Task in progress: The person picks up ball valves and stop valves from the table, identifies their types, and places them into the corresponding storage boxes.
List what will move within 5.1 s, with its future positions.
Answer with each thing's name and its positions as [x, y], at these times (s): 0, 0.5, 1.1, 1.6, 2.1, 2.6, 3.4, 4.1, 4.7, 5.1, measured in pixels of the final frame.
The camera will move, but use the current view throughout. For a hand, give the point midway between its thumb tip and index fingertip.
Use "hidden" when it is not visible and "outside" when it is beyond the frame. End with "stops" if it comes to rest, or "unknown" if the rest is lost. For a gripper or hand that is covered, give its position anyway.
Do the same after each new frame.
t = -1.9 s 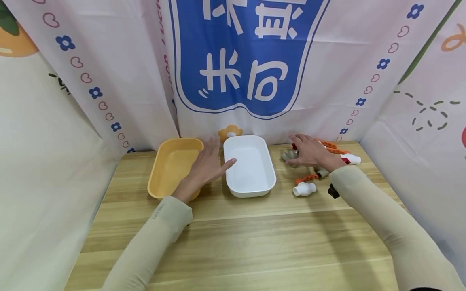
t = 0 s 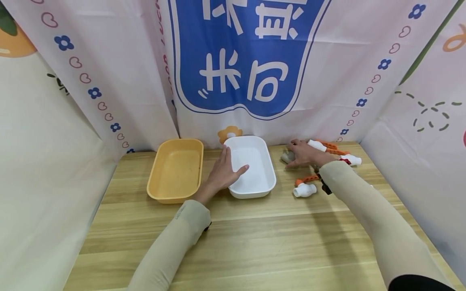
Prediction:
gray stop valve with red handwheel: [290, 154] [290, 154] [290, 155] [289, 155] [289, 151] [287, 149] [276, 147] [262, 150] [254, 150] [250, 151]
right hand: [279, 156] [280, 159] [280, 159] [280, 160] [281, 156] [280, 154] [268, 153] [255, 156] [246, 157] [243, 158]

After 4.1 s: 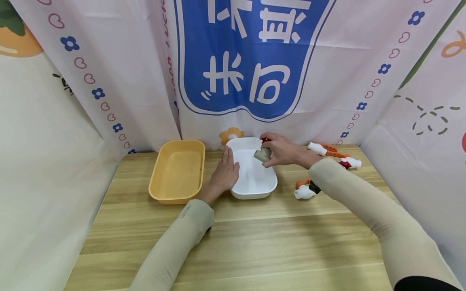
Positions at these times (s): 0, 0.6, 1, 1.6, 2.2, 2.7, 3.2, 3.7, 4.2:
gray stop valve with red handwheel: [264, 151] [256, 151] [252, 153] [248, 154] [245, 157] stops
right hand: [256, 158] [248, 158] [245, 159] [241, 160] [239, 163] [239, 164] [237, 159] [243, 152] [251, 149]

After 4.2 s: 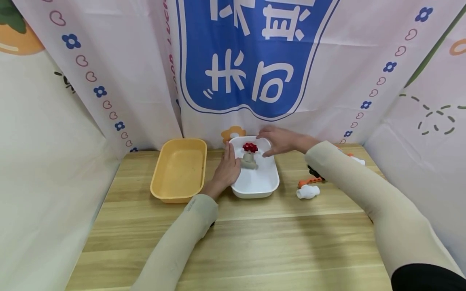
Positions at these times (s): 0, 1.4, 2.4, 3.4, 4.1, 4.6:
right hand: [253, 148] [280, 152] [298, 159] [301, 162] stops

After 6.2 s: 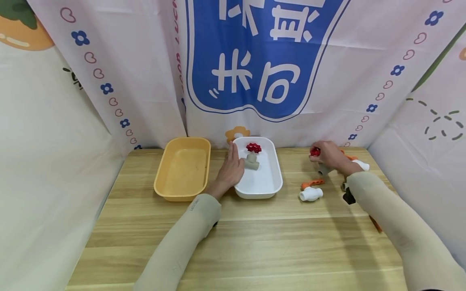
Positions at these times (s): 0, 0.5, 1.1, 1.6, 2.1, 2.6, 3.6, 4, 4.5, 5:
gray stop valve with red handwheel: [320, 162] [313, 157] [302, 155] [293, 154] [284, 154] [273, 155] [262, 160] [263, 161] stops
right hand: [304, 155] [295, 149] [285, 146] [274, 146] [266, 145] [255, 145] [247, 150] [248, 153] [249, 147] [255, 145]

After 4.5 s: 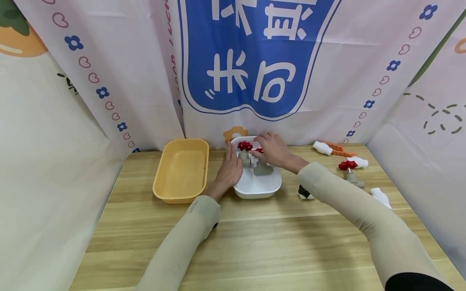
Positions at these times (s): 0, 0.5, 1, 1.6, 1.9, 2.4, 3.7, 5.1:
right hand: [246, 147] [253, 144] [264, 143] [277, 145] [287, 148] [300, 154] [327, 171] [335, 183]

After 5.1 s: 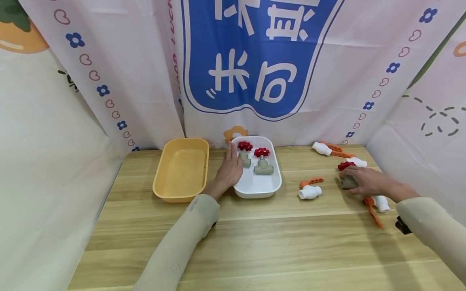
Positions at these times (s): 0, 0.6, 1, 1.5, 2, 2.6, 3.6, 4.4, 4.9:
gray stop valve with red handwheel: [348, 176] [348, 176] [347, 176] [349, 174] [348, 169] [340, 163] [319, 152] [298, 153] [286, 156]
right hand: [334, 184] [335, 186] [336, 185] [337, 184] [336, 179] [328, 172] [308, 162] [289, 163] [276, 166]

